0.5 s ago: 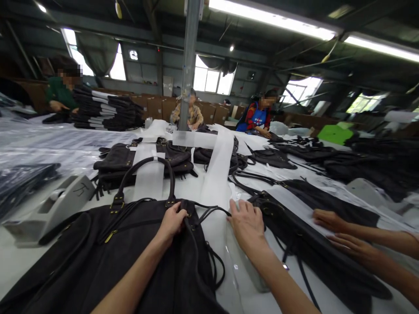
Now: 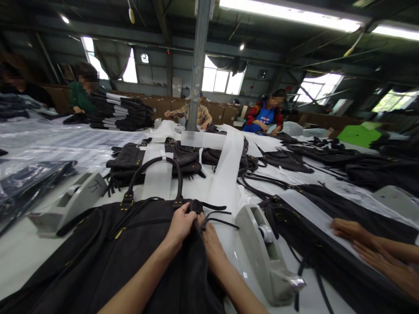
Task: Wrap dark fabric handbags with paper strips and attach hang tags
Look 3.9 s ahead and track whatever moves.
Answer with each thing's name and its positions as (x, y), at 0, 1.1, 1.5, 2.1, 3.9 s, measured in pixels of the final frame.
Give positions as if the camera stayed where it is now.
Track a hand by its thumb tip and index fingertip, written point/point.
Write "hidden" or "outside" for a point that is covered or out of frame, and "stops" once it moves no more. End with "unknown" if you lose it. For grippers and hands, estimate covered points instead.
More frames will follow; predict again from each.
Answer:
black fabric handbag: (128, 266) (120, 279) (121, 281) (104, 295) (61, 289)
left hand: (195, 213)/(193, 202) (199, 223)/(199, 207) (207, 230)/(207, 227) (209, 234)/(208, 231) outside

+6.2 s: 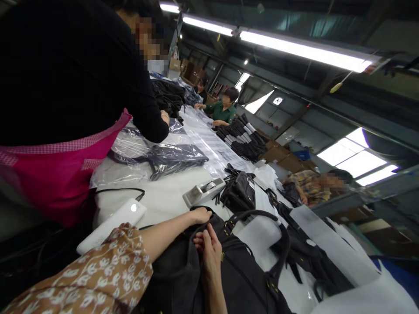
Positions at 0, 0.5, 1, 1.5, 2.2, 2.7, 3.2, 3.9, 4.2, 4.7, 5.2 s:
black fabric handbag: (219, 275) (208, 275) (208, 273) (207, 275) (209, 272) (219, 297) outside outside (224, 311) (223, 309) (222, 307)
left hand: (217, 213)/(212, 219) (181, 216)/(183, 226) (174, 290)/(167, 296) (189, 271)/(188, 259) (178, 246)/(178, 270) outside/(167, 294) (148, 294)/(150, 304) (157, 281)/(173, 258) (204, 225)/(197, 220) unknown
right hand: (205, 230)/(209, 224) (217, 223)/(212, 219) (200, 208)/(204, 224) (201, 206)/(202, 222) (205, 204)/(203, 218) (201, 266)/(203, 236) outside/(166, 278) outside/(156, 280) (151, 312)/(160, 279) unknown

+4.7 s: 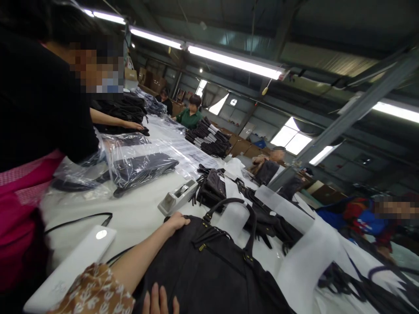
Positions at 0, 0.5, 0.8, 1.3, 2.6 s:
black fabric handbag: (206, 291) (206, 291) (217, 302) outside outside

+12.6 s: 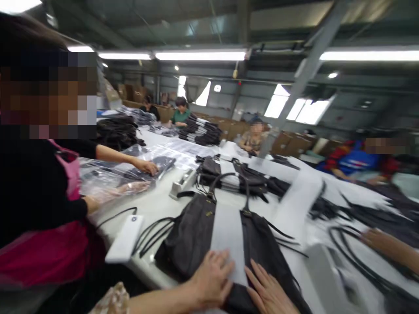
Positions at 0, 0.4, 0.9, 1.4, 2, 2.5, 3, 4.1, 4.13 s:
black fabric handbag: (226, 253) (226, 253) (226, 253) (224, 261) (230, 262) (227, 262) (224, 266) stops
white paper strip: (228, 244) (226, 252) (226, 252) (227, 258) outside outside outside (227, 262) (227, 262)
left hand: (235, 291)/(237, 269) (230, 287)/(233, 284) outside/(226, 280) (220, 297)/(228, 283) (221, 281)/(225, 279) (218, 281)/(222, 279) (213, 294)/(217, 295) (208, 304)/(226, 298) (208, 304)/(226, 298)

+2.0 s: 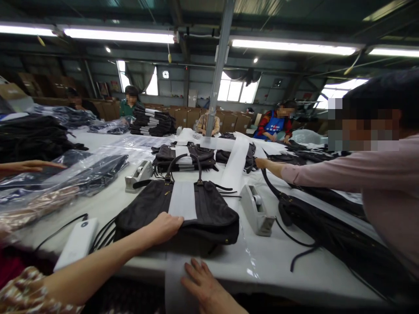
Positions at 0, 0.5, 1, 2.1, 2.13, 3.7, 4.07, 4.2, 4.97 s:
white paper strip: (180, 257) (167, 259) (172, 259) (180, 216) (180, 216) (178, 226) (182, 221) stops
left hand: (175, 229)/(179, 227) (173, 230)/(176, 228) (172, 240)/(176, 240) (168, 248)/(181, 238) (168, 248)/(181, 238) unknown
right hand: (196, 304)/(182, 280) (186, 278)/(175, 275) (184, 291)/(176, 286) (191, 250)/(185, 234) (191, 251)/(185, 235) (184, 242)/(188, 246) (189, 228)/(190, 235) (190, 226)/(190, 233) (181, 222)/(176, 212)

